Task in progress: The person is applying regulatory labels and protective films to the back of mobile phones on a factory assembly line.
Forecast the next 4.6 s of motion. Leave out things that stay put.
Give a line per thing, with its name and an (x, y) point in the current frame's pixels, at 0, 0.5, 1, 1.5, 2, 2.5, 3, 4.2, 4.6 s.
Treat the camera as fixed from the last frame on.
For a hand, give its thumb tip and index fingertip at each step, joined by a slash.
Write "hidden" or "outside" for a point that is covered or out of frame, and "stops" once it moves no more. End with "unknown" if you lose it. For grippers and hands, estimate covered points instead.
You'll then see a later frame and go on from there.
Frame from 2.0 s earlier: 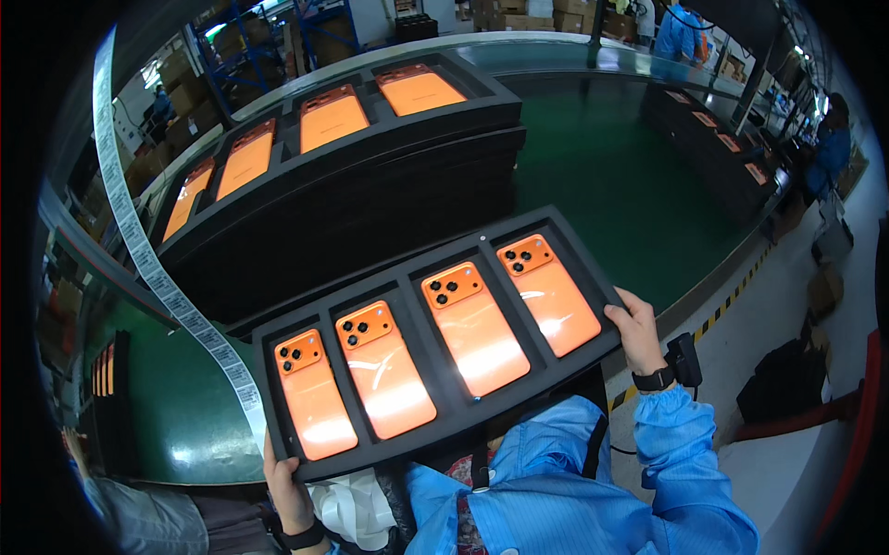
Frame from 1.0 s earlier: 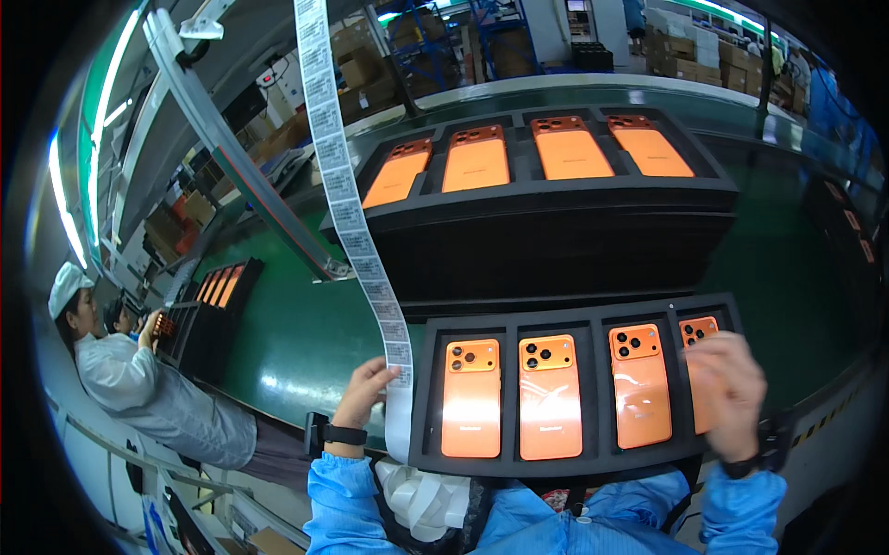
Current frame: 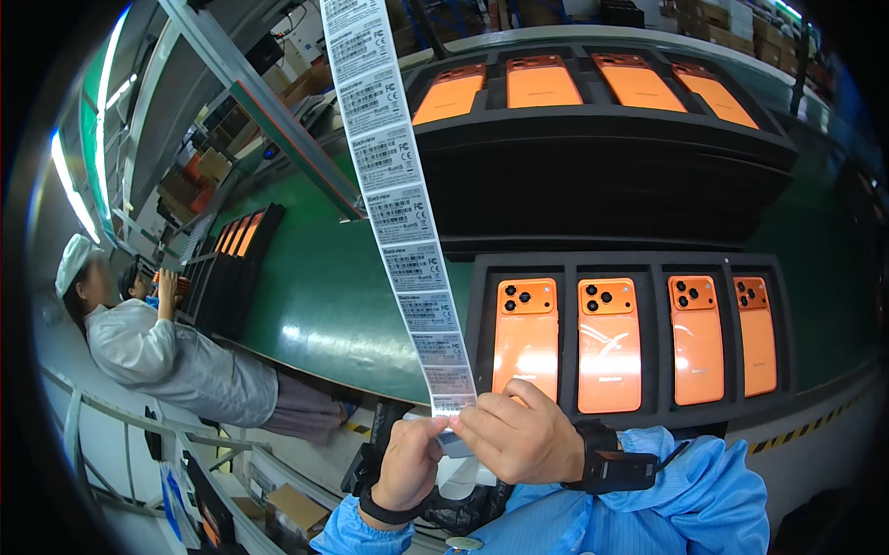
long white strip of labels: (400, 215) (385, 222) (381, 229) (428, 182) stops
small printed label: (453, 423) (449, 420) (482, 407) (552, 363) (539, 345) (537, 336) (548, 340) (527, 356) (527, 356)
clear protective film: hidden hidden hidden hidden (528, 339) (528, 340) (532, 319) (529, 291) (531, 291)
left hand: (427, 423)/(453, 426) (422, 411)/(444, 408) (419, 381)/(439, 399) (477, 411)/(484, 389) (475, 415)/(506, 398) (486, 415)/(500, 408) (527, 299)/(527, 289) (510, 259)/(509, 258) (510, 260)/(510, 258)
right hand: (479, 436)/(462, 419) (470, 431)/(448, 414) (514, 424)/(496, 402) (575, 362)/(577, 350) (555, 341)/(563, 335) (549, 331)/(554, 328) (555, 333)/(556, 329) (529, 351)/(536, 345) (528, 350)/(536, 345)

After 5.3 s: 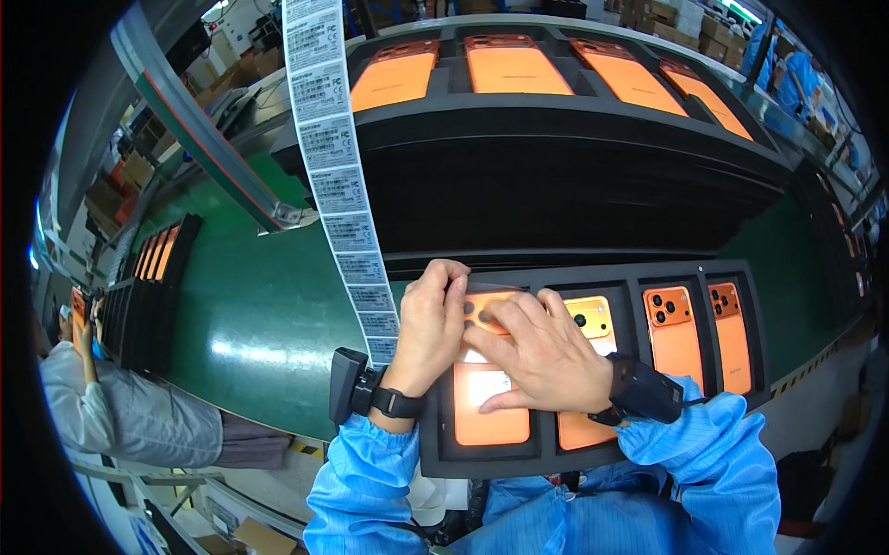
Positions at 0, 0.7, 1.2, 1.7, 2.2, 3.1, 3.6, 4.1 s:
long white strip of labels: (340, 194) (340, 194) (282, 199) (346, 220) (316, 228) (313, 213) (325, 210) (360, 190)
small printed label: hidden hidden (389, 472) (404, 467) (414, 481) (427, 487) (425, 484) (569, 425)
clear protective film: (486, 312) (484, 360) hidden hidden hidden hidden hidden hidden
left hand: (459, 279)/(460, 275) (316, 369)/(321, 318) (352, 441)/(367, 451) (384, 471)/(412, 464) (386, 475)/(409, 462) (369, 453)/(395, 436) (391, 473)/(420, 472) (355, 433)/(315, 401)
right hand: (486, 385)/(474, 338) (494, 441)/(439, 401) (418, 488)/(402, 456) (426, 486)/(415, 470) (442, 489)/(430, 477) (446, 489)/(431, 472) (447, 487)/(438, 479) (582, 426)/(584, 407)

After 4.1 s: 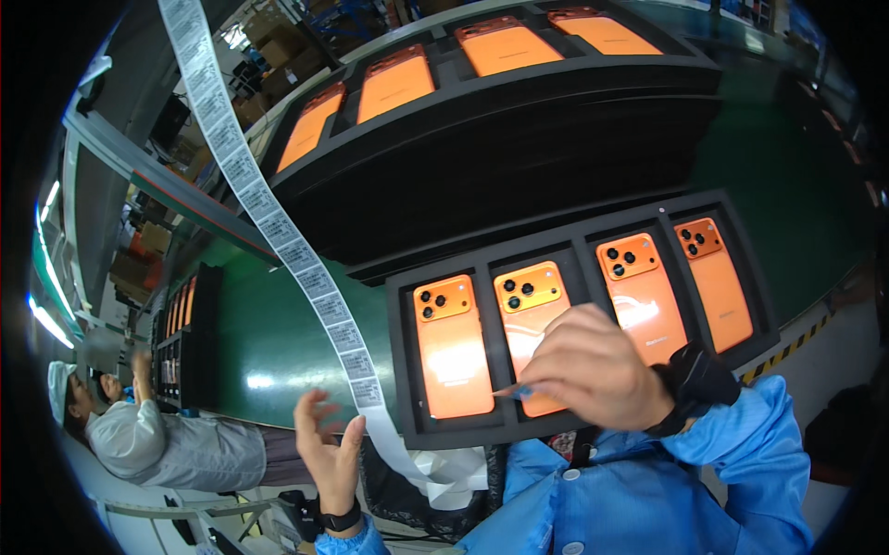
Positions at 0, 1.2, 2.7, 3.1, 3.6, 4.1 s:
small printed label: (514, 391) (574, 313) (582, 294) (561, 357) stops
clear protective film: hidden (555, 328) (546, 310) (528, 265) stops
left hand: (356, 416)/(322, 392) (554, 408)/(556, 395) (545, 295)/(546, 281) (487, 239)/(485, 236) (495, 240)/(490, 242) (495, 241)/(491, 244)
right hand: (533, 392)/(529, 373) (585, 301)/(587, 295) (591, 280)/(587, 276) (561, 347)/(567, 338) (554, 342)/(559, 336) (551, 345)/(559, 338)

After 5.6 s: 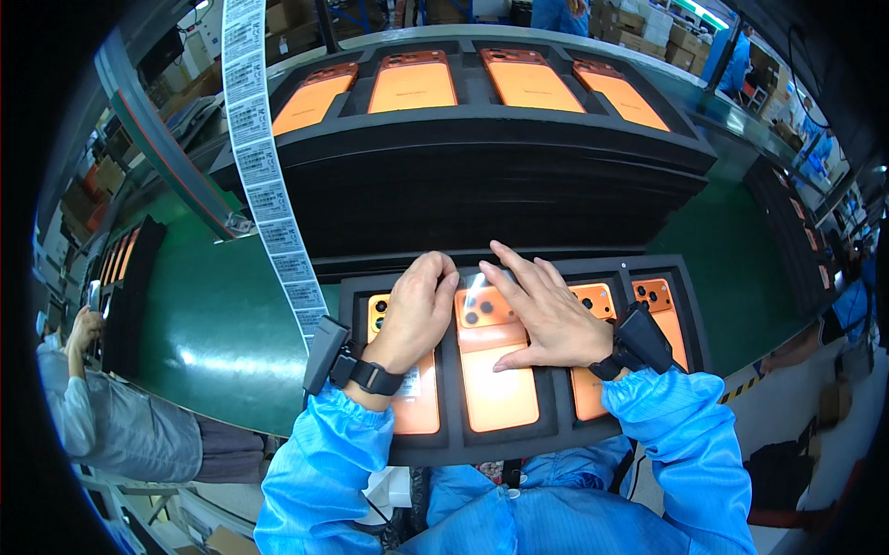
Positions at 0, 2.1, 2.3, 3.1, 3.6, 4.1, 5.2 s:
long white strip of labels: (267, 201) (266, 233) (338, 148) stops
small printed label: hidden (447, 466) (603, 370) (610, 340) (602, 366) (589, 370) (587, 368)
clear protective film: (486, 308) (497, 359) (497, 359) hidden hidden hidden hidden
clear protective film: hidden hidden hidden (581, 349) (579, 311) (576, 305) (575, 304)
left hand: (451, 276)/(446, 277) (352, 443)/(343, 418) (424, 428)/(414, 391) (573, 428)/(570, 417) (570, 297)/(574, 290) (563, 279)/(566, 279) unknown
right hand: (496, 367)/(480, 265) (483, 462)/(470, 454) (614, 373)/(616, 353) (623, 338)/(622, 330) (606, 359)/(607, 350) (588, 363)/(592, 357) (585, 362)/(591, 357)

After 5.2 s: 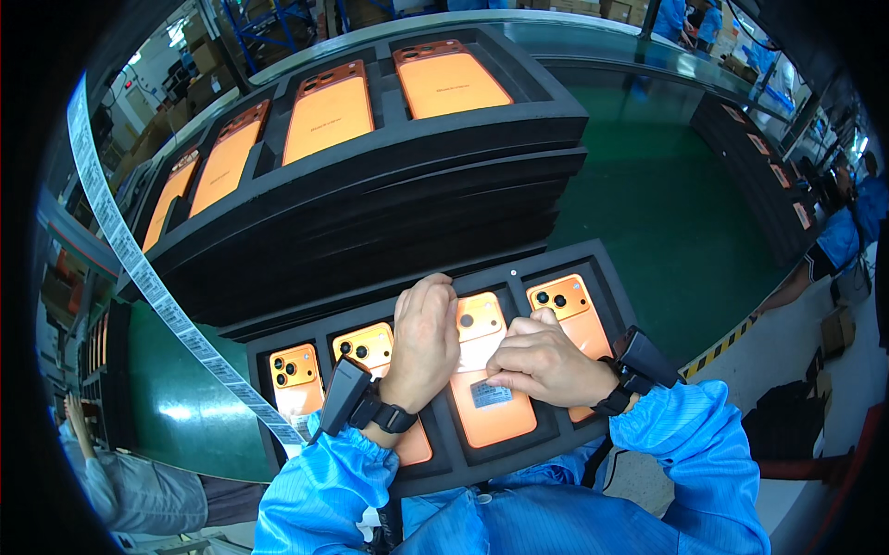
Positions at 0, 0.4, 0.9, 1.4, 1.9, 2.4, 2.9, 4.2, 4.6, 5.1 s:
long white strip of labels: (133, 264) (133, 264) (133, 264) (133, 264) (178, 277) (134, 324) (130, 324) (163, 282) stops
small printed label: hidden hidden hidden hidden hidden (300, 492) (290, 493) (602, 338) (590, 330) (586, 326)
clear protective film: (478, 319) (478, 319) (476, 322) (484, 359) hidden hidden hidden hidden hidden hidden
right hand: (490, 386)/(498, 378) (491, 389)/(499, 378) (480, 369)/(459, 288) (514, 436)/(476, 419) (375, 450)/(361, 433) (305, 485)/(279, 471) (313, 504)/(290, 495) (621, 331)/(620, 320) (606, 320)/(605, 315) (601, 316)/(596, 310)

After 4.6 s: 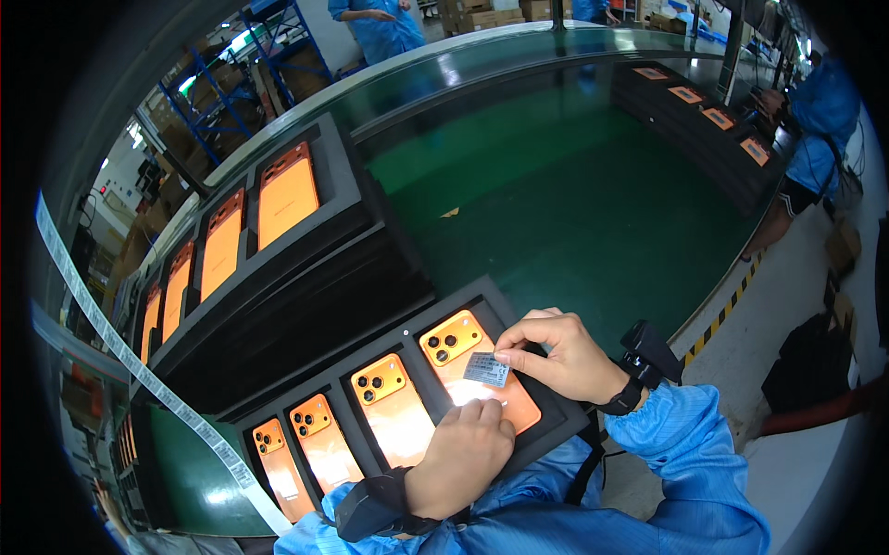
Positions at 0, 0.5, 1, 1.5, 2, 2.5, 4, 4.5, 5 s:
black foam tray of four orange phones: (215, 253) (215, 253) (215, 253) (215, 253) (215, 253) (215, 253) (215, 253) (220, 254) (292, 404)
long white strip of labels: (132, 364) (132, 364) (132, 364) (132, 364) (132, 364) (132, 364) (132, 364) (132, 364) (117, 431)
small printed label: (488, 369) (489, 364) (497, 403) (491, 401) (488, 402) (489, 401) (497, 390) hidden hidden
clear protective film: (479, 377) (480, 378) (455, 339) (456, 339) (456, 339) (456, 338) (487, 375) hidden hidden
left hand: (493, 440)/(489, 432) (491, 453)/(490, 440) (428, 326)/(425, 326) (428, 324)/(428, 323) (431, 325)/(430, 325) (430, 325)/(429, 325) (490, 390)/(483, 393) (269, 383)/(256, 372) (199, 500)/(192, 513)
right hand: (500, 357)/(501, 351) (500, 352)/(497, 346) (495, 395)/(501, 388) (487, 394)/(494, 385) (485, 395)/(493, 387) (484, 394)/(493, 386) (490, 310)/(478, 226) (260, 311)/(243, 278) (424, 478)/(391, 470)

